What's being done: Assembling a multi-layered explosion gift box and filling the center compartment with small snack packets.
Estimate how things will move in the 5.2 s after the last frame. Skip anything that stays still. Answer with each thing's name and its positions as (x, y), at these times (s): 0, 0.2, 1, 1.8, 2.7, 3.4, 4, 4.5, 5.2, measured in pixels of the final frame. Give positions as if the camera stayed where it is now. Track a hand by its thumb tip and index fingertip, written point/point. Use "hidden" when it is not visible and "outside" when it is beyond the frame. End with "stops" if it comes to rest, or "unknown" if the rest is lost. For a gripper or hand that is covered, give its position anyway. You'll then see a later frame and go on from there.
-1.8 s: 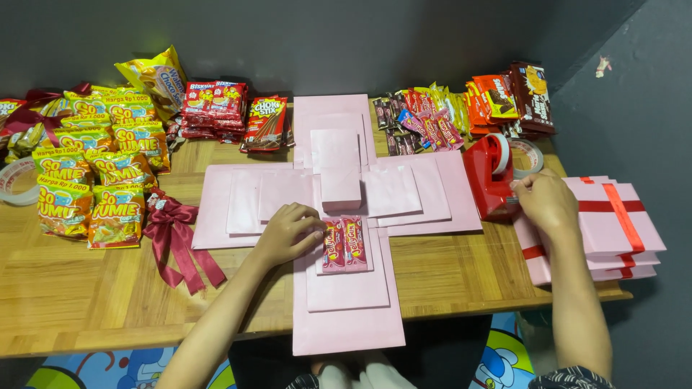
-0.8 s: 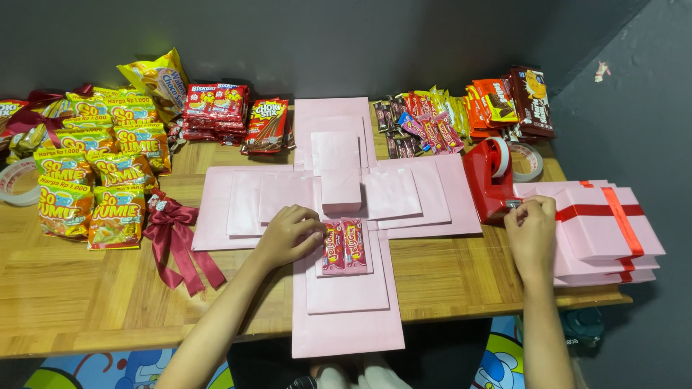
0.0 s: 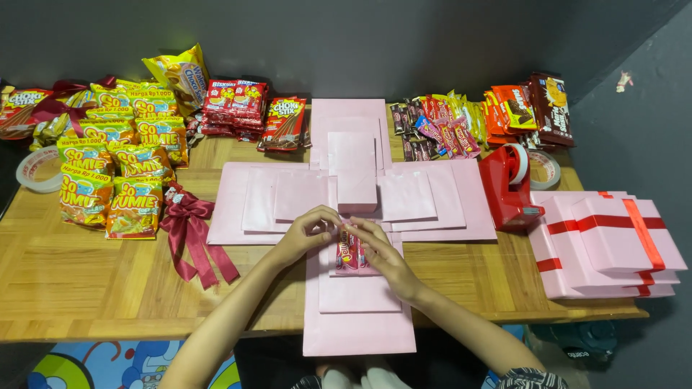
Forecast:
pink snack packet: (365, 255) (365, 255) (366, 246) (366, 247) (366, 244) stops
left hand: (336, 238)/(342, 228) (341, 238)/(343, 235) (346, 245)/(343, 241) (348, 240)/(344, 238) (349, 262)/(339, 227) (349, 245)/(345, 247) (352, 249)/(342, 252) (354, 246)/(341, 250) (351, 243)/(340, 237)
right hand: (362, 248)/(341, 223) (356, 249)/(336, 228) (362, 239)/(362, 225) (364, 240)/(366, 237) (362, 256)/(355, 220) (365, 243)/(370, 245) (364, 244)/(371, 247) (360, 246)/(372, 248) (376, 238)/(381, 231)

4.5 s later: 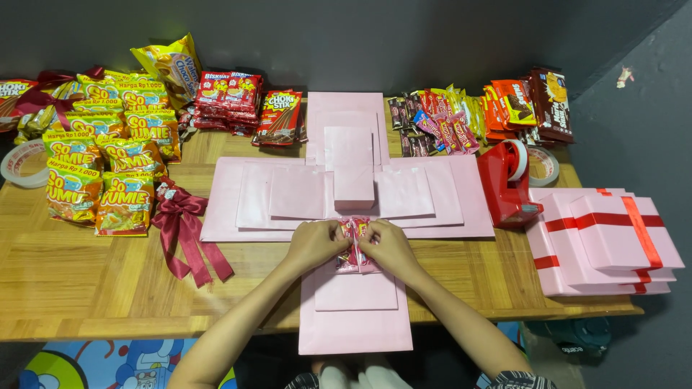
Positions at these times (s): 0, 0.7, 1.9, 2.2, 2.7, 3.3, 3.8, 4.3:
left hand: (351, 244)/(338, 247) (347, 241)/(337, 234) (345, 261)/(353, 239) stops
right hand: (356, 244)/(369, 246) (373, 235)/(378, 228) (478, 197)/(475, 192) (526, 205)/(531, 205) (529, 199)/(530, 212) (533, 214)/(530, 219) (527, 219)/(529, 220) (533, 219)/(537, 223)

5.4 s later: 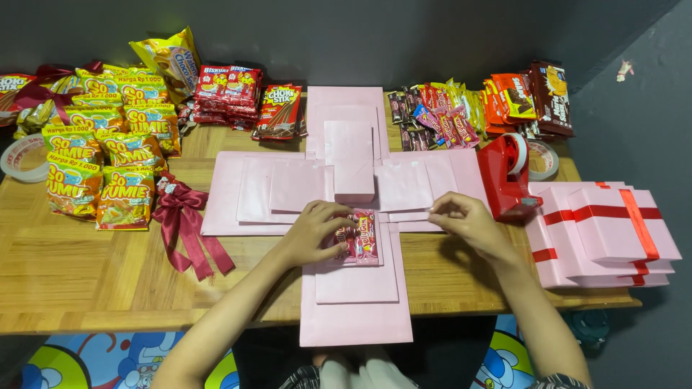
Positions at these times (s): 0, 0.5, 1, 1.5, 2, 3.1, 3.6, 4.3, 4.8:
piece of clear tape: (422, 212) (377, 213) (369, 212) (368, 214) (372, 216) hidden hidden hidden hidden
left hand: (348, 246)/(354, 227) (352, 243)/(357, 225) (354, 250)/(358, 213) (356, 250)/(361, 215) (358, 250)/(365, 224) stops
right hand: (430, 219)/(430, 209) (383, 213)/(387, 208) (376, 218)/(382, 208) (371, 219)/(379, 209) (375, 221)/(380, 212) (374, 226)/(381, 210) (475, 194)/(481, 191) (532, 196)/(531, 204) (534, 208)/(534, 212)

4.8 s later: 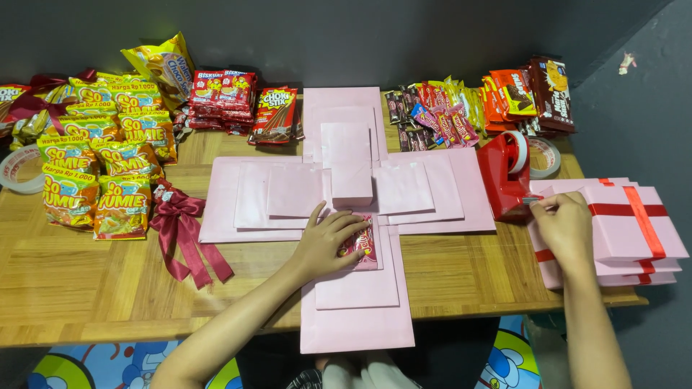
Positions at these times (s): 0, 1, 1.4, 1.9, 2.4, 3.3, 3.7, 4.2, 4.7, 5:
piece of clear tape: hidden hidden (451, 221) (377, 242) (375, 248) hidden hidden hidden hidden hidden
right hand: (537, 208)/(537, 212) (534, 217)/(534, 221) (456, 228)/(456, 222) (382, 245)/(379, 234) (376, 252)/(381, 239) (382, 261)/(390, 246) (438, 226)/(444, 219) (537, 198)/(539, 197) (533, 189)/(534, 197) (535, 183)/(533, 194)

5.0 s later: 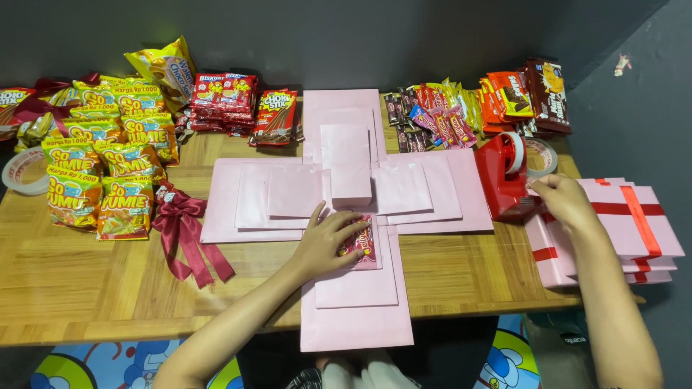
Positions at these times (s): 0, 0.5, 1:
right hand: (533, 182)/(531, 193) (532, 207)/(538, 224) (530, 217)/(537, 228)

